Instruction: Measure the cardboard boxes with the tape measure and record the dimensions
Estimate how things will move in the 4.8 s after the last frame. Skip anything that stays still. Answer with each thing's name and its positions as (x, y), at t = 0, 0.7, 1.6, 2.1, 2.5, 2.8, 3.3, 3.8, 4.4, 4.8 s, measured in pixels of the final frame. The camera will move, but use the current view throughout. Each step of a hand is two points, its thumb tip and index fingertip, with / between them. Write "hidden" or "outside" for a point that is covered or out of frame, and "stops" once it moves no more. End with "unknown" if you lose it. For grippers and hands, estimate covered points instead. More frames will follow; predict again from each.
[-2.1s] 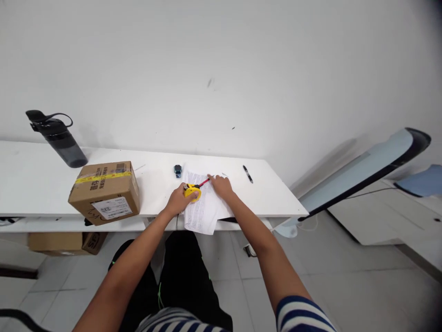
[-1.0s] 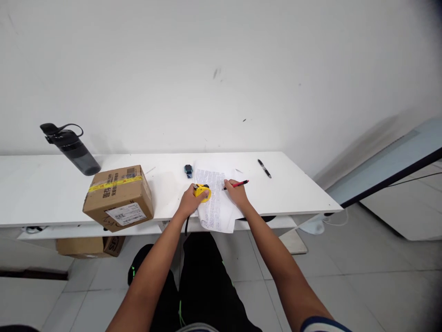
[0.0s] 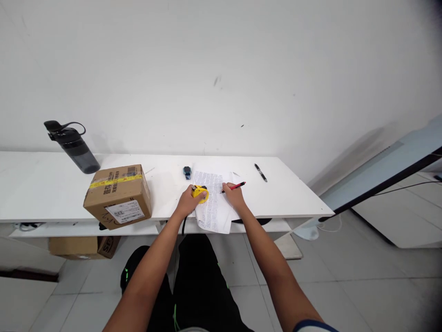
yellow tape measure: (200, 193) (201, 194) (205, 198) (128, 198) (87, 188) (86, 188) (112, 185) (108, 187) (140, 186) (92, 185)
red pen: (234, 187) (235, 187) (233, 192) (216, 192) stops
small cardboard box with yellow tape and white label: (119, 196) (119, 196) (119, 196) (119, 196) (129, 212) (131, 209) (136, 211) (131, 212) (133, 207) (134, 206)
left hand: (205, 194)/(199, 192) (205, 194)/(199, 192) (212, 202)/(204, 196) (113, 228)/(115, 186) (100, 205)/(85, 190) (104, 205)/(81, 190) (103, 205)/(99, 193) (102, 206)/(102, 191) (103, 203)/(103, 189) (105, 200)/(90, 188)
right hand: (224, 184)/(224, 192) (224, 184)/(225, 192) (225, 188)/(225, 187) (144, 203)/(141, 176) (75, 187)/(88, 176) (77, 191)/(88, 178) (99, 188)/(110, 176) (98, 187)/(113, 179) (128, 187)/(142, 178) (86, 195)/(89, 176)

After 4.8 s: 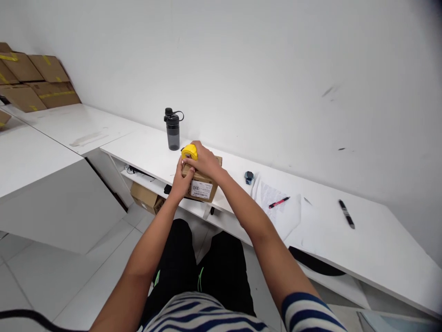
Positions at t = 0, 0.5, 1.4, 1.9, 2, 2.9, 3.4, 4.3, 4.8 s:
yellow tape measure: (189, 153) (234, 159) (207, 150) (229, 186) (228, 183) (204, 156) (201, 159) (241, 172) (211, 164)
small cardboard box with yellow tape and white label: (202, 180) (201, 173) (207, 182) (210, 180) (210, 180) (206, 181) (208, 184) stops
left hand: (193, 167)/(183, 155) (197, 166)/(187, 156) (201, 161)/(203, 153) (201, 161)/(204, 156) (201, 160)/(204, 156) (181, 175)/(178, 170) (197, 175)/(190, 164) (195, 173)/(197, 163) (195, 171)/(195, 160)
right hand: (186, 158)/(189, 146) (228, 158)/(238, 153) (204, 151)/(206, 142) (224, 186)/(228, 176) (223, 183)/(228, 173) (200, 154)/(210, 141) (197, 159)/(205, 144) (238, 179)/(234, 168) (208, 171)/(207, 155)

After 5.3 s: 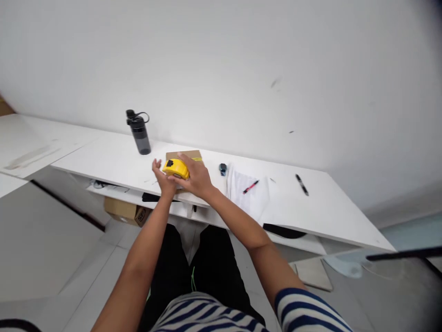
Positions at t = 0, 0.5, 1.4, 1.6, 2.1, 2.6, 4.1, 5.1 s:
yellow tape measure: (176, 169) (224, 192) (231, 185) (231, 185) stops
red pen: (251, 186) (251, 186) (274, 189) (273, 189) (273, 188) (274, 188) (276, 187) (269, 188)
left hand: (170, 165)/(155, 159) (230, 186)/(220, 181) (237, 180)/(225, 175) (235, 180)/(226, 173) (233, 178)/(228, 174) (233, 178)/(229, 177) (232, 178)/(224, 174) (231, 178)/(224, 173)
right hand: (172, 178)/(177, 155) (242, 188)/(240, 178) (263, 181)/(261, 189) (260, 182)/(261, 191) (260, 184)/(262, 192) (261, 184)/(263, 192) (263, 184)/(265, 193) (267, 185)/(266, 180)

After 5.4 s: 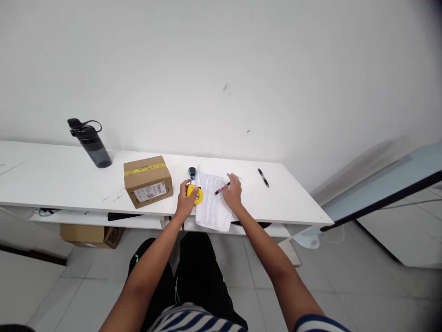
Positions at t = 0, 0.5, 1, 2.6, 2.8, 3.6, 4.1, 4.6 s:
yellow tape measure: (195, 194) (144, 161) (128, 174) (145, 168) (143, 175) (200, 179) (166, 177) (170, 159)
red pen: (222, 188) (196, 209) stops
small cardboard box with yellow tape and white label: (148, 181) (148, 181) (151, 190) (166, 192) (166, 194) (172, 189) (171, 194) (161, 197)
left hand: (197, 189)/(191, 183) (119, 178)/(113, 173) (130, 184)/(122, 175) (152, 183)/(138, 174) (152, 184)/(141, 173) (150, 183)/(151, 175) (150, 184)/(149, 176) (126, 201)/(131, 195)
right hand: (224, 187)/(224, 176) (139, 171)/(144, 148) (129, 178)/(116, 171) (145, 172)/(137, 157) (145, 178)/(136, 163) (199, 183)/(195, 174) (161, 181)/(157, 165) (164, 157)/(169, 141)

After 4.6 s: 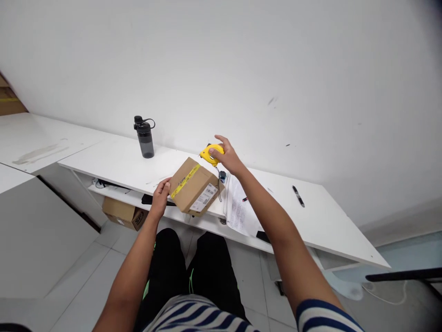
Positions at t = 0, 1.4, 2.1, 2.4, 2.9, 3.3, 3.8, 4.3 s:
yellow tape measure: (212, 154) (175, 169) (179, 168) (186, 168) (178, 165) (176, 167) (218, 178) (202, 173)
small cardboard box with yellow tape and white label: (194, 187) (190, 195) (192, 194) (192, 193) (191, 194) (193, 194) (192, 189) (190, 190)
left hand: (169, 183)/(171, 180) (179, 183)/(168, 169) (178, 182)/(174, 172) (178, 180)/(175, 173) (179, 179)/(167, 169) (177, 179)/(172, 170) stops
right hand: (209, 151)/(213, 138) (170, 171)/(167, 156) (176, 171)/(173, 157) (183, 168)/(181, 153) (172, 165)/(171, 148) (173, 168)/(170, 153) (211, 180)/(211, 163) (195, 172)/(197, 153)

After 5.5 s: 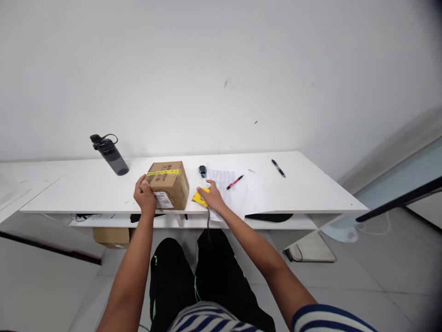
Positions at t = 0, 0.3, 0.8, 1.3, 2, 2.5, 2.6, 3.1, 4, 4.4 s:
yellow tape measure: (202, 196) (191, 189) (197, 185) stops
red pen: (235, 182) (235, 182) (234, 180) (244, 176) (244, 177) (244, 178) (244, 178) (245, 178) (246, 177) (242, 179)
left hand: (144, 182)/(146, 176) (149, 177)/(143, 172) (224, 210)/(223, 198) (229, 209)/(228, 198) stops
right hand: (197, 187)/(205, 180) (187, 183)/(191, 179) (241, 177)/(236, 174) (237, 173)/(235, 177) (236, 175)/(238, 184) (237, 175)/(240, 183) (237, 175)/(240, 183) (237, 175)/(239, 183) (239, 175)/(239, 183) (239, 176)/(240, 170)

